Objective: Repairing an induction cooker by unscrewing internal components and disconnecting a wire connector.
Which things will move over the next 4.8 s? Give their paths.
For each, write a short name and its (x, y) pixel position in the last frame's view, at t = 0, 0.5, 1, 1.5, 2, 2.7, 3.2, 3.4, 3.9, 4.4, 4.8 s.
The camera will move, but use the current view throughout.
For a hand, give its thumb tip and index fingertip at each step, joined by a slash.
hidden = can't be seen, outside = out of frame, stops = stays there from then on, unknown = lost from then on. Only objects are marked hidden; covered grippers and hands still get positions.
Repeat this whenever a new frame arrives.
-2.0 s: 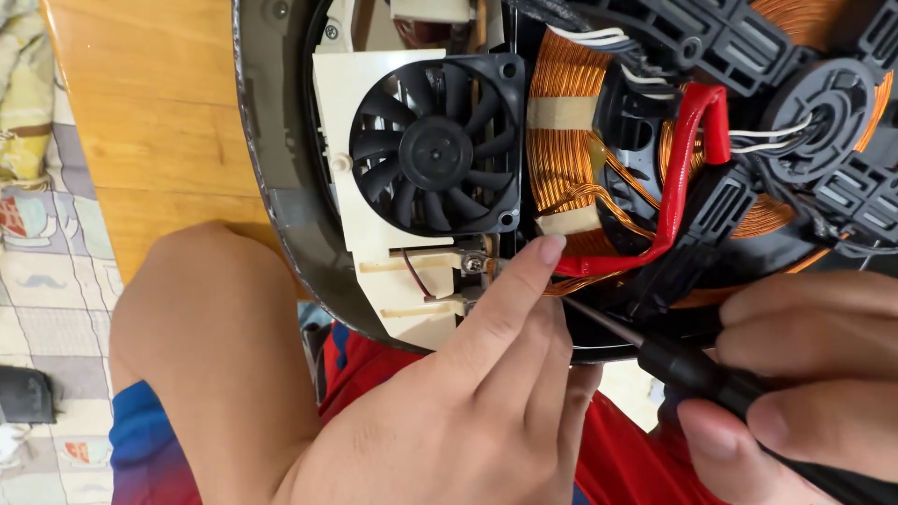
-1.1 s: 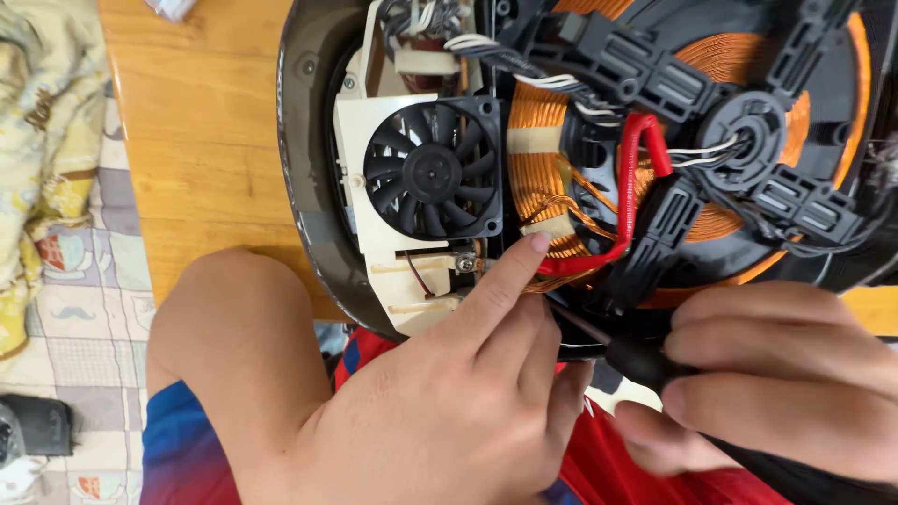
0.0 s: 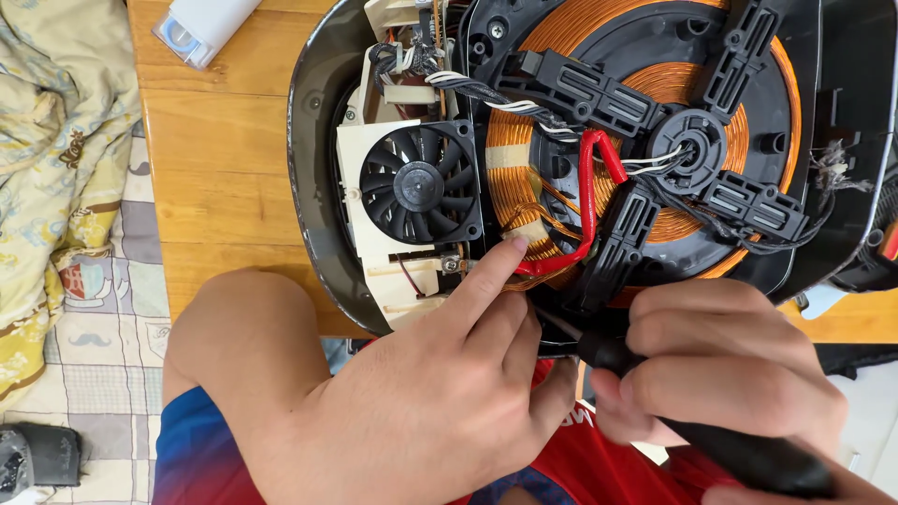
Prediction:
black-handled screwdriver: (681, 396) (678, 397) (678, 396) (657, 410) (662, 397) (659, 402) (658, 410) (663, 390) (667, 393) (665, 395) (669, 406)
left hand: (537, 366)/(525, 346) (531, 372)/(520, 343) (527, 371)/(523, 343) (531, 371)/(515, 351) (531, 373)/(510, 356) (531, 379)/(521, 350) (527, 371)/(521, 347) (524, 363)/(519, 341) (523, 363)/(524, 336) (521, 365)/(513, 344) (540, 370)/(521, 357)
right hand: (591, 376)/(633, 387) (593, 383)/(634, 406) (605, 388)/(628, 389) (582, 442)/(611, 402) outside/(782, 503) (741, 409)/(775, 473) (670, 488)/outside outside outside outside outside

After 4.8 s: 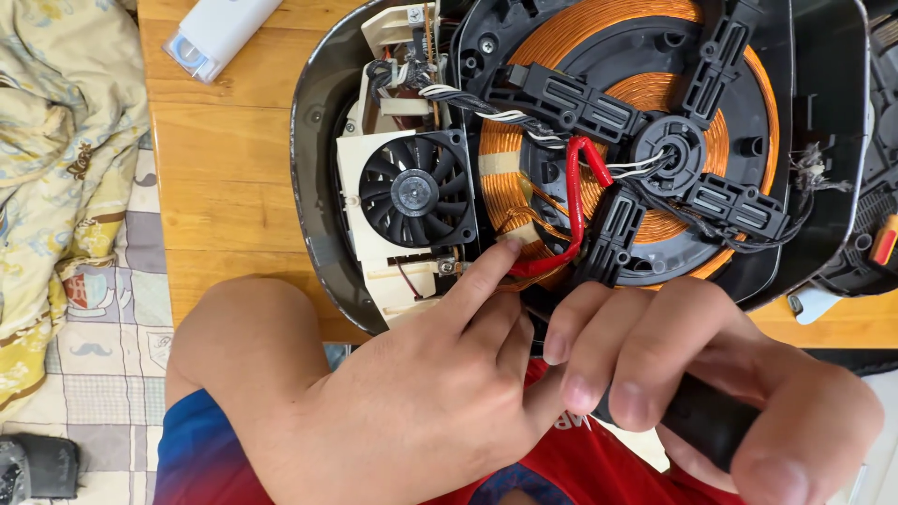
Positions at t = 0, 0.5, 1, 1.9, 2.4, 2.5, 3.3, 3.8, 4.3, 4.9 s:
black-handled screwdriver: (648, 386) (647, 382) (654, 394) (646, 389) (649, 398) (647, 396) (644, 404) (660, 403) (660, 398) (663, 418)
left hand: (534, 363)/(516, 352) (520, 361)/(508, 355) (524, 368)/(512, 345) (532, 373)/(503, 359) (518, 364)/(509, 351) (525, 366)/(511, 352) (519, 368)/(514, 344) (518, 367)/(505, 353) stops
right hand: (755, 501)/(758, 497) (759, 491)/(753, 500) (660, 415)/(676, 381) (721, 494)/(715, 494) outside outside (677, 434)/(697, 444) (622, 448)/(688, 484) (651, 459)/(749, 500) (686, 484)/outside

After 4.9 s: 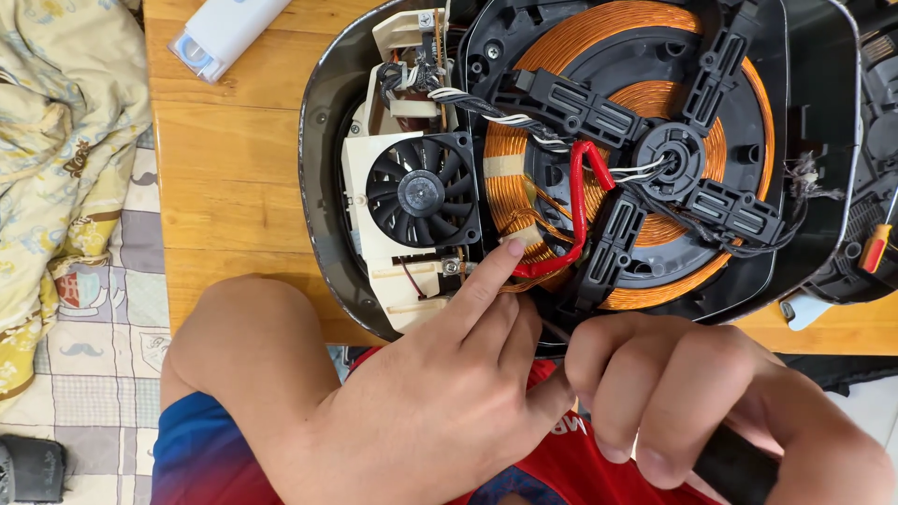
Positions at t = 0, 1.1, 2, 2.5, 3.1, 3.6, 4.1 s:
right hand: (687, 479)/outside (703, 500)/outside (679, 461)/outside (660, 450)/(750, 498) (662, 425)/(726, 437) (673, 407)/(720, 419) (671, 422)/(735, 444)

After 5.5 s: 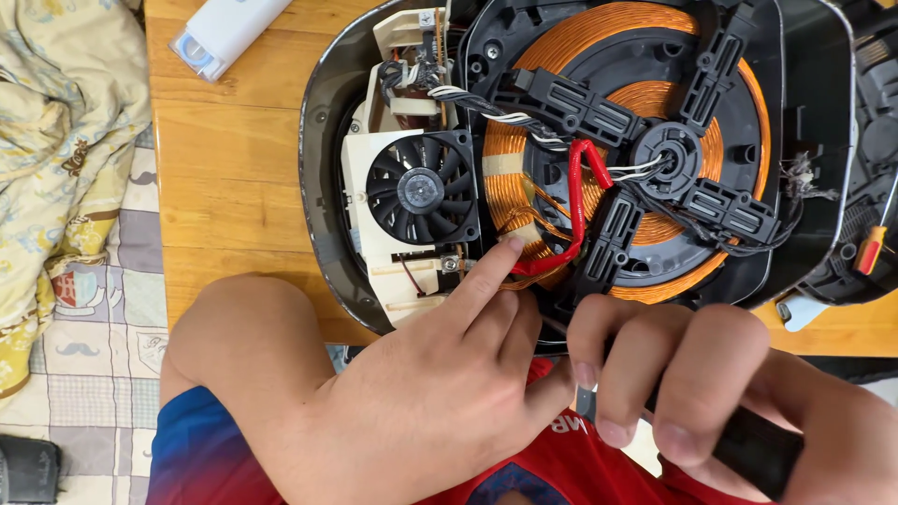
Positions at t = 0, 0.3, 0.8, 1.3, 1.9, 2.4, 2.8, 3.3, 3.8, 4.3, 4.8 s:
black-handled screwdriver: (669, 405) (665, 407) (664, 420) (675, 409) (677, 420) (673, 416) (678, 416) (682, 414) (693, 411) (706, 412) (712, 404)
left hand: (522, 366)/(520, 344) (518, 364)/(519, 343) (522, 362)/(515, 348) (522, 362)/(525, 338) (524, 368)/(525, 346) (522, 360)/(521, 342) (524, 364)/(517, 350) (524, 370)/(547, 334) (523, 369)/(536, 335) stops
right hand: (726, 483)/outside (669, 429)/(703, 417) (667, 420)/(712, 438) (666, 440)/outside (683, 441)/(712, 459) (698, 437)/(742, 471) (676, 443)/outside (644, 474)/(662, 404) (643, 436)/(682, 423) (665, 437)/(687, 431) (669, 471)/(671, 424)

